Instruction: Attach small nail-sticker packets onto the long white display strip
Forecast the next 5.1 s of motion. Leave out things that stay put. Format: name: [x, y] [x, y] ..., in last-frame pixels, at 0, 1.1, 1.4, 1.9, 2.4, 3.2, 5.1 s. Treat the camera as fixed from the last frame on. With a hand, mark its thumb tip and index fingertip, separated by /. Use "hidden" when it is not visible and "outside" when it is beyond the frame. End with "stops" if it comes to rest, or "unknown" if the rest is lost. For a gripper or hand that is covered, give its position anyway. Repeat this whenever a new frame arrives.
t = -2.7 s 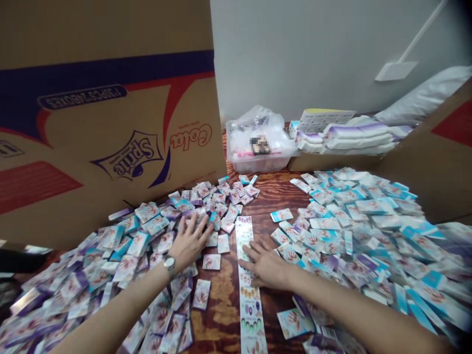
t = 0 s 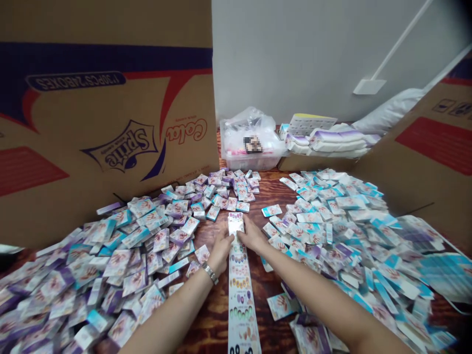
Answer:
long white nail-sticker strip stack: [240, 290] [240, 279] [240, 277] [240, 276] [240, 272] stops
left hand: [238, 235]/[237, 228] [253, 326]/[247, 304] [253, 333]/[247, 309] outside/[248, 320] outside/[249, 328] [246, 347]/[242, 315] outside
right hand: [241, 231]/[240, 214] [251, 314]/[244, 283] [255, 328]/[246, 294] outside/[248, 320] outside/[248, 330] [262, 352]/[252, 319] unknown

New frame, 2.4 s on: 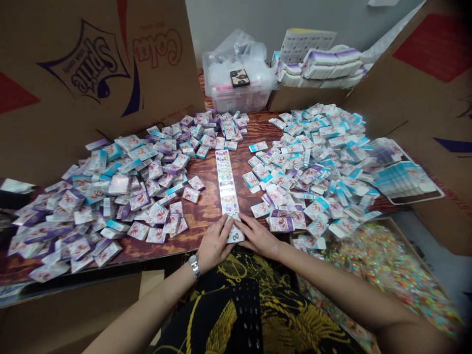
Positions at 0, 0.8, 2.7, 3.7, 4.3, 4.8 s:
left hand: [232, 242]/[234, 219] [231, 227]/[229, 214] [250, 236]/[248, 228] [274, 206]/[285, 200] [303, 239]/[314, 228] [299, 204]/[310, 198]
right hand: [240, 242]/[234, 222] [244, 232]/[237, 216] unknown

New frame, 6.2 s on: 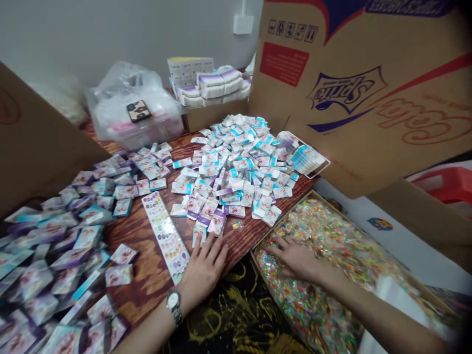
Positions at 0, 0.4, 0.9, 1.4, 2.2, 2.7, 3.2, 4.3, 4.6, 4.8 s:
foldable nail-sticker sheet: hidden hidden hidden hidden hidden hidden hidden [145, 284] [147, 264] [140, 268]
handful of colorful wrapped candies: hidden hidden [284, 256] [258, 241] [172, 261] [132, 282] stops
left hand: [222, 260]/[227, 245] [212, 239]/[224, 226] [213, 210]/[223, 199] [196, 240]/[200, 226] [210, 267]/[210, 248] [199, 267]/[199, 248] [173, 260]/[172, 242] [135, 253]/[153, 244] [145, 271]/[161, 251] [152, 272]/[157, 254]
right hand: [280, 271]/[268, 248] [274, 275]/[262, 249] [285, 253]/[278, 251] [275, 236]/[268, 229] [223, 249]/[206, 234] [200, 223]/[191, 215] [182, 211]/[171, 203] [160, 307]/[145, 321] [143, 242]/[136, 245] [142, 246]/[130, 246]

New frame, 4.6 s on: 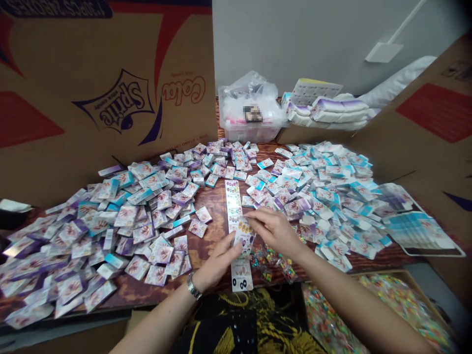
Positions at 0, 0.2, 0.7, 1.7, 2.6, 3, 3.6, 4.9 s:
foldable nail-sticker sheet: [244, 237] [239, 237] [240, 236] [281, 221] [255, 235] [254, 234] [256, 226] [242, 230]
small blue and white packet: hidden hidden hidden [272, 209] [242, 205] [235, 224] [233, 231] [236, 236]
left hand: [243, 241]/[249, 233] [245, 245]/[248, 234] [239, 233]/[243, 234] [271, 215]/[269, 209] [244, 214]/[242, 198] [242, 230]/[239, 217] [239, 237]/[237, 225] [238, 244]/[240, 224]
right hand: [250, 220]/[243, 219] [248, 222]/[240, 217] [246, 247]/[237, 243] [289, 223]/[285, 225] [256, 232]/[253, 234] [256, 229]/[246, 225] [260, 223]/[258, 224] [250, 232]/[242, 234]

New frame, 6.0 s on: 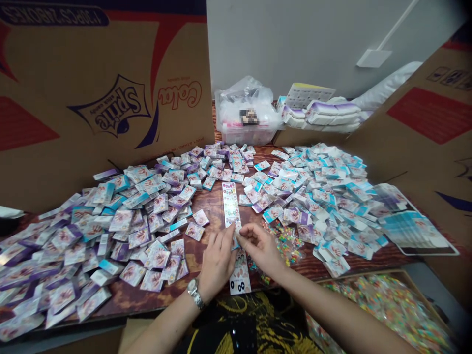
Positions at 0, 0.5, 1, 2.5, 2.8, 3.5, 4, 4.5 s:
small blue and white packet: [235, 239] [239, 238] [241, 239] [242, 235] [236, 239] [237, 234] [237, 238] [182, 208]
left hand: [232, 248]/[235, 224] [233, 246]/[239, 222] [234, 248]/[242, 226] [236, 247]/[242, 234] [232, 247]/[239, 232] [233, 244]/[234, 222] [235, 245]/[233, 222] [183, 215]/[180, 192]
right hand: [240, 237]/[240, 236] [243, 230]/[246, 224] [245, 238]/[240, 226] [245, 237]/[245, 224] [242, 235]/[238, 232] [244, 236]/[237, 231] [245, 243]/[239, 232] [243, 221]/[236, 210]

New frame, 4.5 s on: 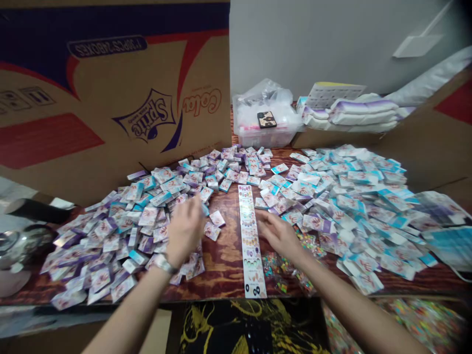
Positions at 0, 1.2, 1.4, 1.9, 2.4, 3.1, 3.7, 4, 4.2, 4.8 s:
foldable nail-sticker sheet: hidden [253, 252] [259, 251] [254, 248] [258, 245] [298, 231] [284, 231] hidden hidden hidden
small purple and white packet: hidden hidden hidden hidden hidden [280, 202] [259, 204] [252, 218] [256, 235] [284, 278]
left hand: [204, 215]/[202, 194] [247, 233]/[258, 235] [268, 271]/[269, 249] [257, 263]/[261, 242] [261, 257]/[261, 236] [286, 202]/[278, 197] [262, 209]/[259, 190] [254, 224]/[249, 207] [256, 245]/[254, 227] [282, 284]/[283, 276]
right hand: [261, 226]/[255, 214] [271, 255]/[258, 251] [266, 230]/[257, 227] [263, 264]/[254, 257] [261, 252]/[258, 240] [301, 234]/[297, 233] [288, 233]/[285, 232] unknown

